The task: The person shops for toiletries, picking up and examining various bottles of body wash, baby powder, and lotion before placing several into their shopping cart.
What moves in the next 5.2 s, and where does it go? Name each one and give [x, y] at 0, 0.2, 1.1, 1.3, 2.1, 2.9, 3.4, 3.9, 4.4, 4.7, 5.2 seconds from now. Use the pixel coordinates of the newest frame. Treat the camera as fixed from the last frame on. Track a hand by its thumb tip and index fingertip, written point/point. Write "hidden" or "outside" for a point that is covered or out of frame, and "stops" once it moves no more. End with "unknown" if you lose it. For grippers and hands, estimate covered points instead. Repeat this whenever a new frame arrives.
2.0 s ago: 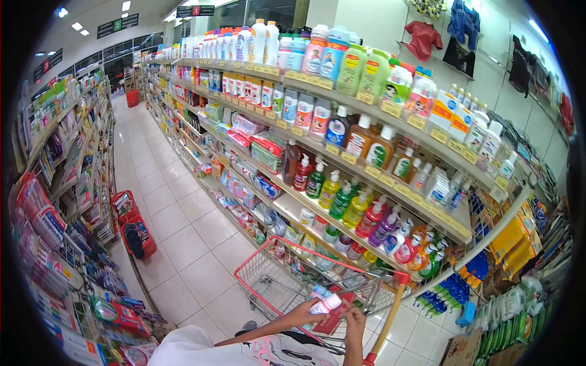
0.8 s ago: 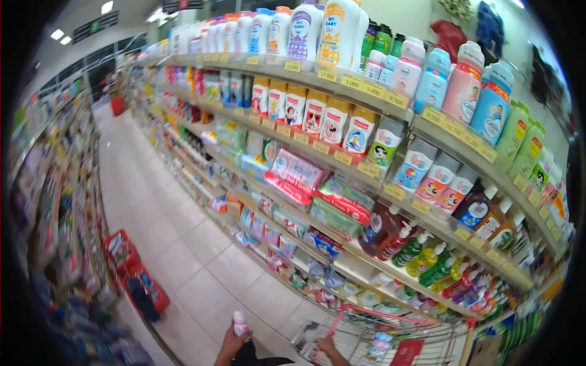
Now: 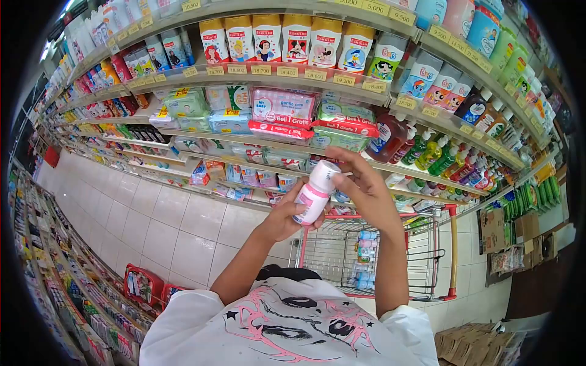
small pink baby powder bottle: [314, 193] [313, 172] outside outside stops
small pink baby powder bottle: [367, 244] [367, 244] [367, 244] [367, 244] [367, 244] [367, 244] [367, 244] [369, 241] [365, 241] [344, 223] outside
left hand: [305, 207]/[318, 178] [324, 196]/[304, 163] [275, 215]/[269, 187] [265, 218]/[258, 193] [264, 218]/[260, 197] [271, 220]/[269, 201] [316, 246]/[320, 243] [363, 247]/[356, 241] [356, 251]/[353, 237] [335, 239]/[329, 220] [299, 185]/[285, 152]
right hand: [335, 179]/[331, 152] [326, 171]/[330, 141] outside outside outside outside [394, 214]/[390, 221] [381, 273]/[381, 282] [386, 269]/[385, 276] [365, 238]/[366, 233] [375, 11]/outside

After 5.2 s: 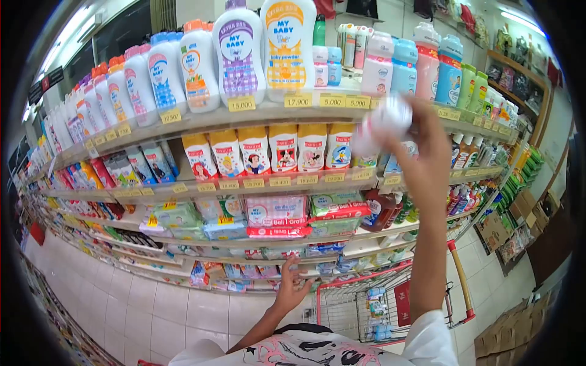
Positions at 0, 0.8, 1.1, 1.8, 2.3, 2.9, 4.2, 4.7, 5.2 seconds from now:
small pink baby powder bottle: [380, 126] [326, 68] stops
small blue baby powder bottle: [375, 292] [375, 292] [375, 292] [375, 292] [375, 292] [379, 288] [402, 98] [349, 52] [339, 68]
left hand: [313, 283]/[294, 258] [282, 301]/[272, 278] [283, 302]/[275, 281] [289, 300]/[285, 280] [354, 309]/[356, 303] [378, 286]/[373, 290] [351, 261]/[350, 243] [319, 285]/[321, 275] [315, 290]/[316, 282]
right hand: [379, 139]/[396, 103] [319, 61]/[335, 47] [323, 71]/[334, 53] [380, 92]/[384, 87] [456, 290]/[472, 284] [459, 285]/[468, 293] [410, 104]/[410, 75] [349, 38]/[345, 26] [342, 56]/[339, 46]

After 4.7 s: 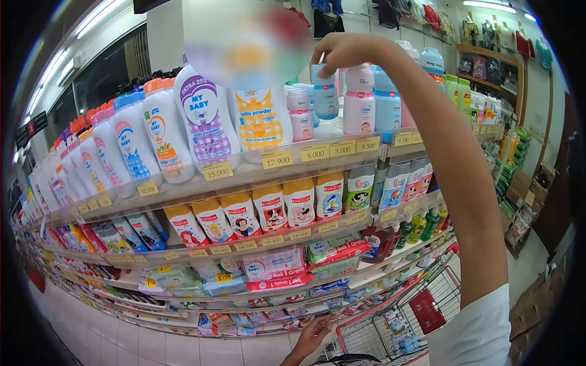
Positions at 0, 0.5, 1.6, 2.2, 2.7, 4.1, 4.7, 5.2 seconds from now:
small blue baby powder bottle: [325, 91] [316, 108] [319, 114] [319, 114] [319, 114] [319, 114] [319, 114] hidden
small blue baby powder bottle: [407, 342] [407, 342] [407, 342] [407, 342] [412, 340] [365, 285] [337, 94] [325, 114]
left hand: [330, 329]/[330, 319] [327, 333]/[326, 325] [333, 331]/[332, 324] [349, 347]/[347, 341] outside [346, 295]/[364, 298] [343, 310]/[352, 306] [330, 317]/[337, 314]
right hand: [323, 76]/[316, 61] [318, 96]/[313, 83] [324, 81]/[324, 69] [424, 322]/[425, 321] [407, 333]/[415, 340] [373, 278]/[372, 259] [334, 73]/[343, 55] [324, 108]/[322, 84]

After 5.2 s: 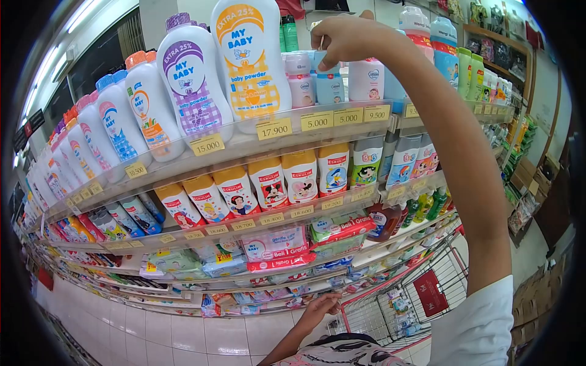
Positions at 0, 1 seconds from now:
right hand: [327, 71]/[325, 47] [329, 53]/[330, 36]

